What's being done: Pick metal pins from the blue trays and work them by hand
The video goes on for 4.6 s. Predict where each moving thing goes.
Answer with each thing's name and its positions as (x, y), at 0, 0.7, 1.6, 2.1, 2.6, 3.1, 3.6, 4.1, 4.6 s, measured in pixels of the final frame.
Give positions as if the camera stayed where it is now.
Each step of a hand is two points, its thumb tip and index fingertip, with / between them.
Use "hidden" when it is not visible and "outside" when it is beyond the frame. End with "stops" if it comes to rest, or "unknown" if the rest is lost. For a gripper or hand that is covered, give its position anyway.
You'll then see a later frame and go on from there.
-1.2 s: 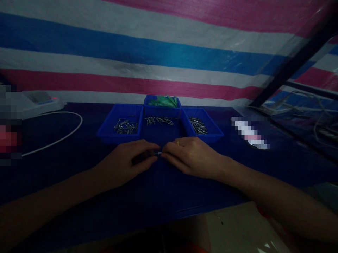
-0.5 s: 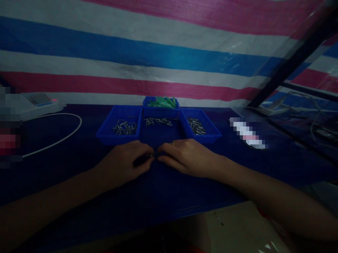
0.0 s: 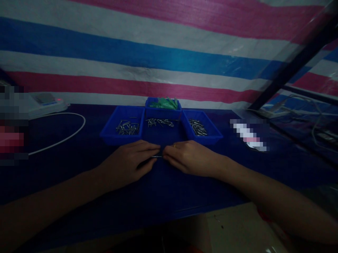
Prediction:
thin metal pin: (157, 157) (159, 152) (156, 166) (159, 156) (159, 149) (161, 159) (160, 164) (155, 159) (160, 150)
left hand: (154, 160)/(161, 153) (152, 156)/(153, 155) (151, 166)/(158, 166) (153, 159)/(155, 158) (150, 153)/(151, 153) (155, 163)/(159, 159) (156, 165)/(160, 164) (152, 161)/(152, 159) (152, 157)/(153, 156)
right hand: (167, 160)/(168, 159) (167, 155)/(170, 154) (163, 165)/(165, 160) (165, 160)/(167, 159) (170, 150)/(171, 151) (166, 163)/(168, 163) (164, 166)/(167, 165) (164, 164)/(165, 158) (168, 152)/(171, 152)

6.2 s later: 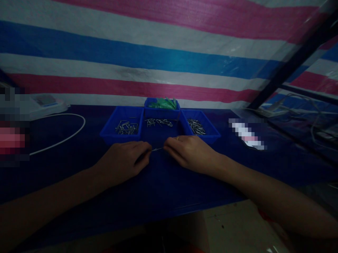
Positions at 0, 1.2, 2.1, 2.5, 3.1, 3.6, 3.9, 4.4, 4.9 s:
left hand: (148, 154)/(150, 153) (150, 154)/(149, 149) (150, 155)/(148, 156) (150, 155)/(148, 156) (147, 155)/(148, 152) (148, 157)/(147, 159) stops
right hand: (166, 149)/(169, 151) (169, 136)/(176, 110) (156, 145)/(160, 132) (156, 145)/(160, 133) (162, 165)/(158, 164) (165, 159)/(161, 153) (166, 156)/(166, 155) (167, 153)/(168, 155) (166, 151)/(167, 152)

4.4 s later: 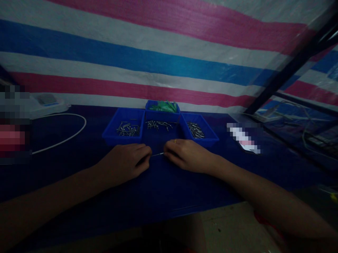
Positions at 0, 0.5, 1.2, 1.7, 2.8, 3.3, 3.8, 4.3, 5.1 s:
left hand: (147, 158)/(147, 160) (148, 158)/(148, 159) (151, 152)/(148, 159) (151, 153)/(149, 159) (152, 151)/(155, 160) (157, 160)/(159, 161) (155, 158)/(158, 157) (154, 160)/(153, 159) (153, 159)/(154, 155)
right hand: (167, 155)/(168, 157) (167, 153)/(167, 154) (167, 155)/(167, 155) (167, 154)/(169, 155) (166, 154)/(166, 155) (161, 163)/(161, 161) (161, 163)/(162, 160) (164, 162)/(166, 162) (166, 159)/(168, 161)

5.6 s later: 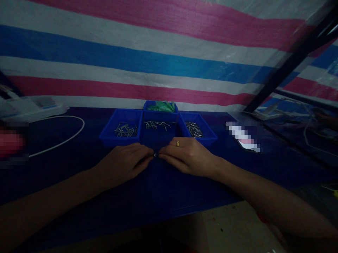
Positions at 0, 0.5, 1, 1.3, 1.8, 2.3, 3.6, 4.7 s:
left hand: (150, 160)/(152, 157) (149, 155)/(150, 153) (149, 152)/(150, 153) (149, 156)/(149, 152) (148, 157)/(148, 154) (147, 153)/(146, 153) (149, 157)/(146, 158) (147, 158)/(149, 154)
right hand: (163, 157)/(161, 156) (163, 159)/(165, 160) (164, 158)/(165, 155) (166, 153)/(165, 154) (166, 151)/(168, 152) (165, 159)/(162, 155) (152, 150)/(155, 135) (159, 169)/(156, 169)

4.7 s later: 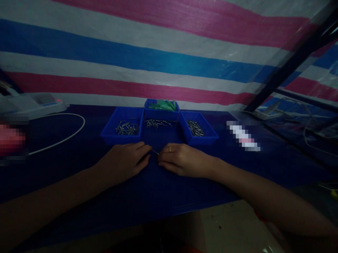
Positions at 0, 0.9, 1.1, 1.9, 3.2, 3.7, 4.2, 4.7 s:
left hand: (148, 156)/(151, 152) (149, 154)/(148, 153) (148, 155)/(149, 154) (151, 155)/(152, 156) (152, 158)/(151, 161) (152, 159)/(151, 163) (153, 163)/(151, 167) (152, 160)/(152, 164)
right hand: (161, 167)/(158, 167) (167, 153)/(166, 155) (167, 153)/(165, 153) (168, 152)/(167, 152) (168, 154)/(167, 154) (168, 155)/(168, 156) (169, 153)/(165, 152) (169, 152)/(164, 151)

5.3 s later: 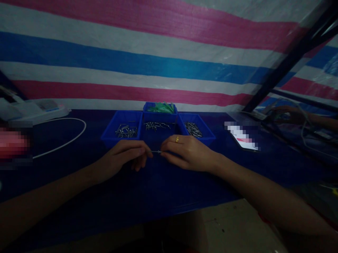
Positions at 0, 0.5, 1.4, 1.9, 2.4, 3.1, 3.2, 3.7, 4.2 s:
thin metal pin: (156, 152) (156, 152) (156, 152) (157, 155) (158, 146) (182, 112) hidden hidden hidden
left hand: (145, 149)/(151, 158) (146, 149)/(151, 158) (150, 152)/(148, 161) (153, 161)/(151, 167) (149, 149)/(149, 149) (147, 151)/(151, 140) (149, 156)/(154, 150) (150, 164)/(152, 162) (151, 164)/(152, 162)
right hand: (164, 155)/(162, 155) (163, 156)/(163, 156) (163, 157)/(163, 156) (166, 158)/(158, 155) (166, 155)/(163, 148) (169, 134)/(169, 116) (168, 135)/(173, 112) (152, 150)/(152, 134) (152, 152)/(150, 137)

